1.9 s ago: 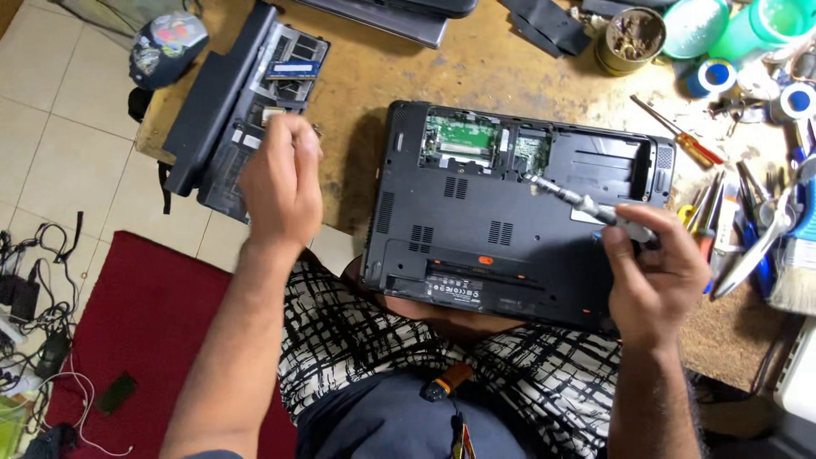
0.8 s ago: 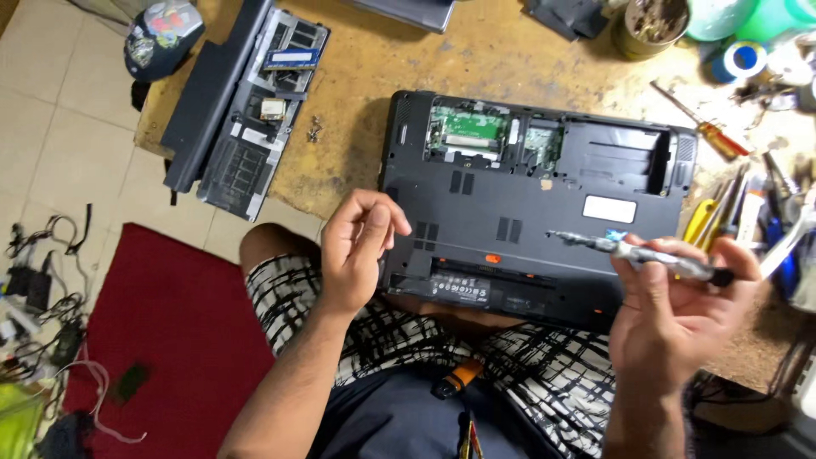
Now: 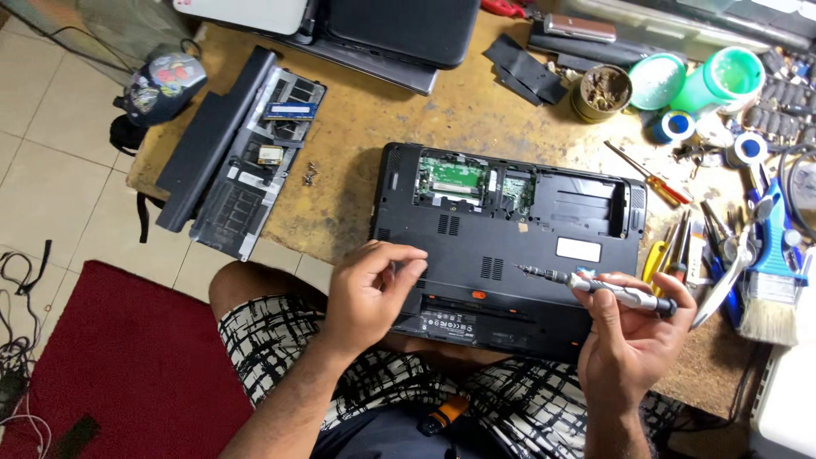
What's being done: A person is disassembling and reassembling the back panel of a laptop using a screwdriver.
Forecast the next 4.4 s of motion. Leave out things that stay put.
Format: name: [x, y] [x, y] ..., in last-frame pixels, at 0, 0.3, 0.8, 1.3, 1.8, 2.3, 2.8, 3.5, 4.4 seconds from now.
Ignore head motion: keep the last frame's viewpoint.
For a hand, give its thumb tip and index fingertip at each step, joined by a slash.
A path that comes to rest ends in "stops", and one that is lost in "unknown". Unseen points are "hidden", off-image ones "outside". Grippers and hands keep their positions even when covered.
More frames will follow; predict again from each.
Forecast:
silver precision screwdriver: [599, 288] [601, 286] [601, 281] [603, 279] [657, 255] [543, 239] [568, 206] [519, 216] [523, 217]
small wireless card with white label: [270, 156] [270, 156] [270, 156] [346, 172] [449, 193] [539, 189] [516, 191] [518, 181] [519, 182]
left hand: [423, 266]/[424, 259] [438, 255]/[441, 243] [311, 173]/[299, 160] [268, 155]/[262, 153] [447, 198]/[447, 186] [533, 193]/[533, 182] [507, 202]/[499, 200] [500, 198]/[498, 196] [501, 189]/[504, 187]
right hand: [604, 294]/[657, 282] [605, 289]/[658, 278] [612, 280]/[657, 271] [620, 282]/[656, 264] [628, 263]/[631, 243] [555, 211]/[543, 210] [559, 190]/[558, 182] [535, 190]/[522, 193] [543, 195]/[524, 195]

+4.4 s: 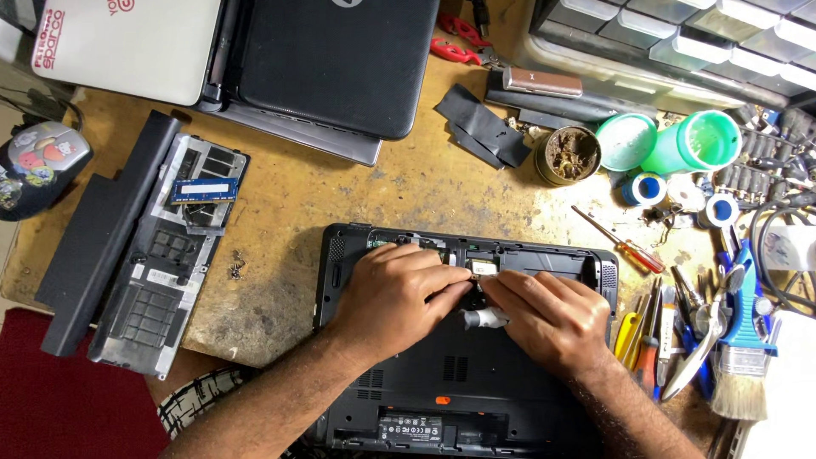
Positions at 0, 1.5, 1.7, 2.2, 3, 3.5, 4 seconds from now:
silver precision screwdriver: [488, 317] [487, 298] [509, 261] [607, 254] [588, 391] [579, 417] outside
tiny screw: hidden hidden hidden hidden [373, 377] [408, 379] [492, 386]
left hand: [463, 281]/[466, 278] [472, 290]/[462, 292] [470, 292]/[458, 294] [464, 290]/[468, 284] [369, 386]/[369, 372] [425, 388]/[422, 387] [472, 384]/[470, 376]
right hand: [510, 293]/[489, 290] [493, 283]/[482, 276] [489, 278]/[498, 267] [580, 267]/[575, 235] [591, 394]/[665, 357] [581, 418]/[661, 407] [611, 455]/outside

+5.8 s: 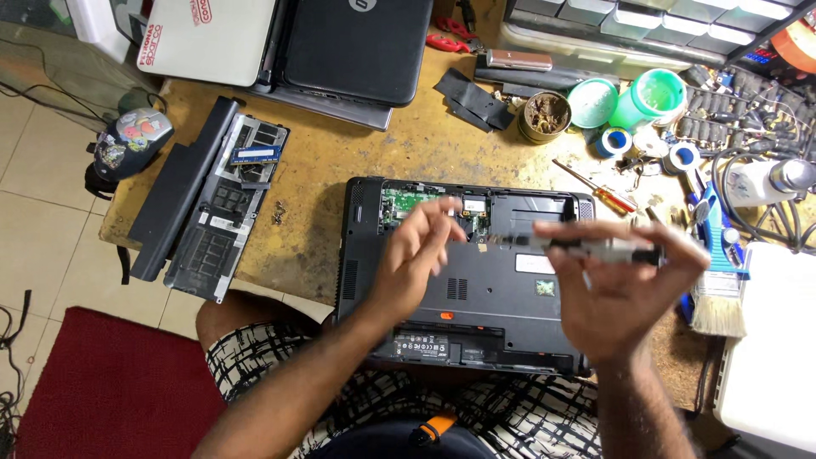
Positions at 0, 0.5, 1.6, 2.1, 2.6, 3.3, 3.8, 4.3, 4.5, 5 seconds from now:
silver precision screwdriver: [580, 246] [526, 193] [516, 194] [507, 201] [504, 197] [512, 197] [578, 187] [503, 250] [495, 249] [495, 242]
tiny screw: [491, 238] [483, 210] hidden hidden hidden hidden hidden hidden hidden hidden
left hand: [450, 221]/[469, 216] [462, 200]/[478, 172] [463, 202]/[481, 181] [456, 193]/[476, 178] [455, 215]/[463, 206] [462, 218]/[461, 219] [468, 214]/[468, 215] [475, 209]/[471, 214] [478, 206]/[471, 214] [475, 199]/[480, 192]
right hand: [553, 243]/[633, 239] [508, 201]/[536, 168] [495, 204]/[512, 181] [491, 198]/[489, 177] [491, 204]/[480, 166] [495, 202]/[488, 168] [547, 189]/[552, 177] [500, 235]/[492, 230] [491, 229]/[489, 231] [490, 225]/[486, 223]

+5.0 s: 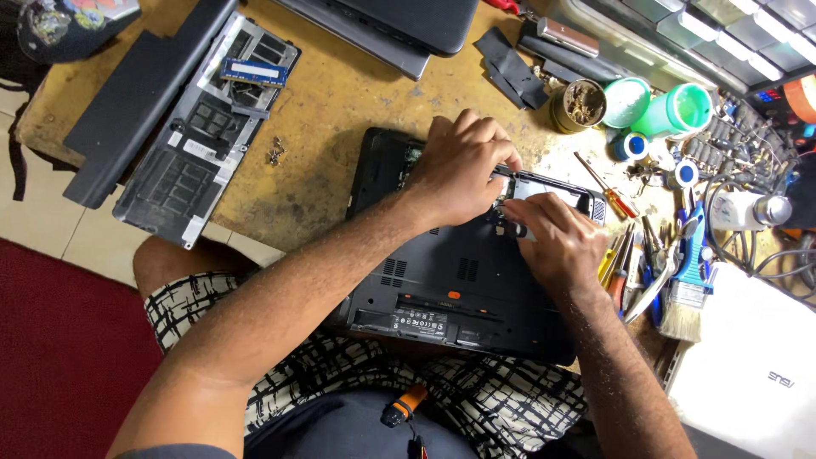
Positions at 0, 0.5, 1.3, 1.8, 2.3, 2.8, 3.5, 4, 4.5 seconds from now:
silver precision screwdriver: [519, 229] [522, 228] [523, 232] [517, 224] [526, 218] [656, 226] [542, 279] [526, 273] [526, 272]
left hand: [500, 180]/[506, 174] [497, 186]/[507, 179] [497, 186]/[506, 181] [501, 187]/[504, 183] [492, 184]/[504, 184] [502, 196]/[504, 186] [315, 200]/[316, 196] [267, 125]/[259, 107] [257, 122]/[254, 108]
right hand: [517, 211]/[512, 208] [518, 219]/[509, 207] [516, 221]/[511, 212] [519, 227]/[505, 208] [512, 212]/[504, 204] [622, 207]/[607, 207] [542, 293]/[554, 279] [532, 284]/[544, 267] [539, 279]/[546, 268]

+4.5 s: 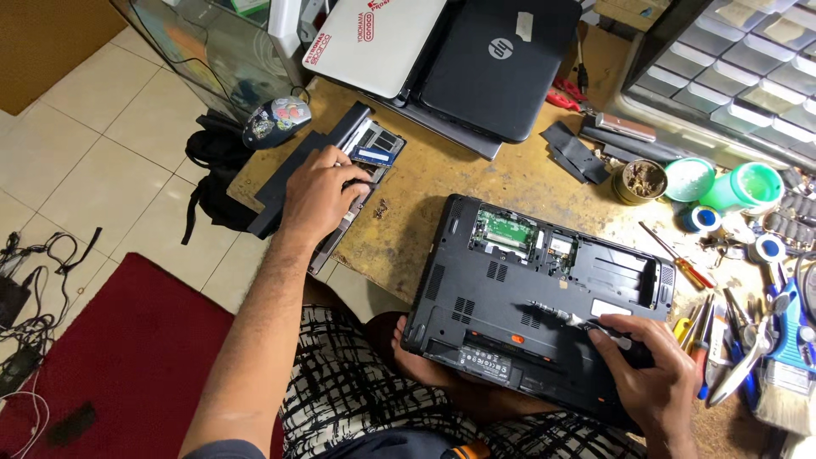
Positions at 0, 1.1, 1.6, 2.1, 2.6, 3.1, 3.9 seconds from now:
short flat ribbon cable: [361, 182] [603, 269] [580, 262] [579, 261] [586, 265] stops
left hand: [367, 188]/[366, 179] [597, 267]/[600, 262] [562, 268]/[565, 262] [564, 264]/[567, 261] [570, 267]/[565, 264] [567, 269]/[564, 267] [562, 265]/[563, 260]
right hand: [597, 333]/[604, 322] [625, 286]/[616, 269] [596, 268]/[597, 254] [588, 267]/[593, 257] [590, 278]/[594, 258] stops

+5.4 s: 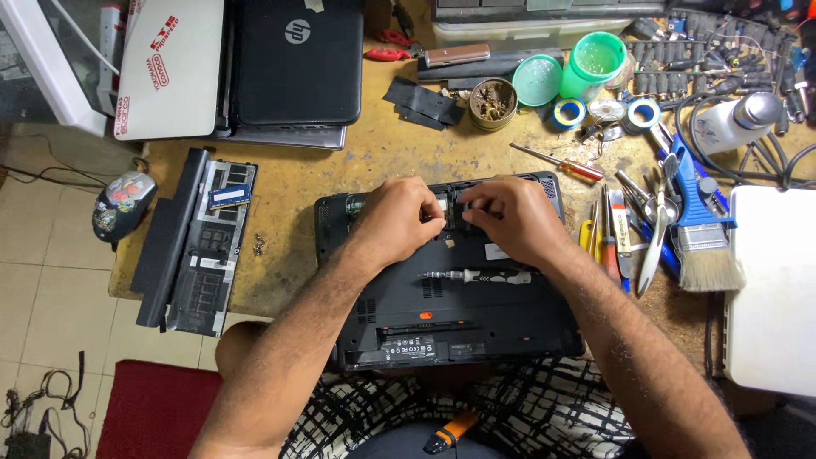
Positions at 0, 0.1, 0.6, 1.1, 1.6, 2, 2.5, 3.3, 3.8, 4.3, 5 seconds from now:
silver precision screwdriver: [474, 275] [474, 275] [473, 277] [503, 257] [593, 321] [568, 360] [583, 343] [528, 301] [528, 302] [527, 308] [561, 307]
upside-down black laptop: [446, 274] [446, 274] [446, 274] [446, 274] [439, 265] [422, 271] [414, 268] [431, 256] stops
left hand: [438, 221]/[438, 222] [439, 223]/[439, 222] [359, 269]/[364, 260] [368, 356]/[348, 320] [351, 346]/[334, 325] [332, 339]/[316, 325] [328, 338]/[314, 325] [261, 255]/[251, 242] [252, 250]/[251, 239] [264, 250]/[258, 242] [287, 275]/[298, 282]
right hand: [470, 215]/[462, 197] [469, 217]/[462, 195] [473, 292]/[471, 262] [501, 277]/[496, 255] [553, 331]/[563, 309] [524, 386]/[547, 334] [543, 360]/[559, 318] [511, 320]/[520, 285] [508, 319]/[515, 284] [503, 320]/[508, 285] [548, 342]/[567, 279]

